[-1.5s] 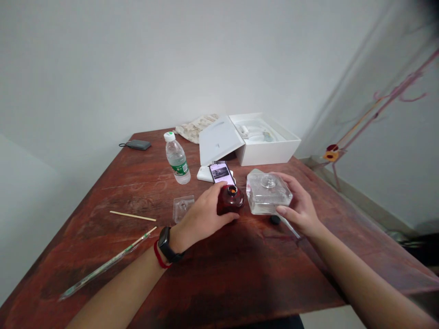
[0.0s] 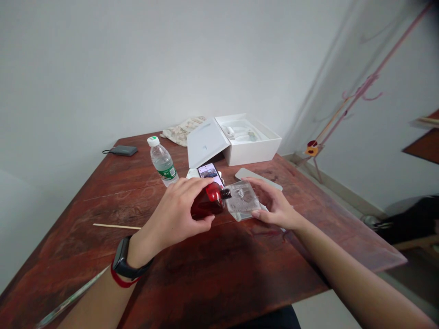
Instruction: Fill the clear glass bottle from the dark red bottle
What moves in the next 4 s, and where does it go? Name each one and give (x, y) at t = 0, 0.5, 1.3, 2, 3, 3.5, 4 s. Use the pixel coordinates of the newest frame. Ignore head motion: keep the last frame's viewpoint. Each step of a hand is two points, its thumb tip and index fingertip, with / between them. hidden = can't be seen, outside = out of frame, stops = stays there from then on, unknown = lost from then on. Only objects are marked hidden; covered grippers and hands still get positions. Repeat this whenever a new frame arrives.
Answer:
dark red bottle: (209, 200) (210, 200) (236, 217) stops
square clear glass bottle: (242, 200) (245, 199) (277, 213) (275, 214) stops
left hand: (208, 213)/(216, 183) (211, 213)/(216, 183) (242, 232)/(238, 198) (244, 236)/(238, 204) stops
right hand: (250, 214)/(242, 181) (253, 212)/(245, 177) (285, 227)/(267, 182) (286, 230)/(266, 188) (286, 227)/(264, 188) (284, 227)/(261, 187) (285, 228)/(260, 187)

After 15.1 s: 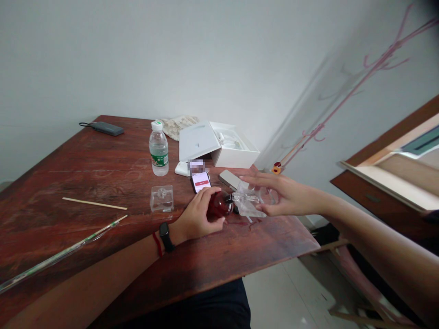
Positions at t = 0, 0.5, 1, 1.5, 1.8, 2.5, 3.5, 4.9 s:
right hand: (255, 209)/(237, 177) (255, 208)/(234, 177) (255, 208)/(234, 177) (255, 207)/(232, 176) (255, 206)/(232, 176) (253, 206)/(230, 173) (253, 206)/(229, 172) (251, 204)/(226, 174)

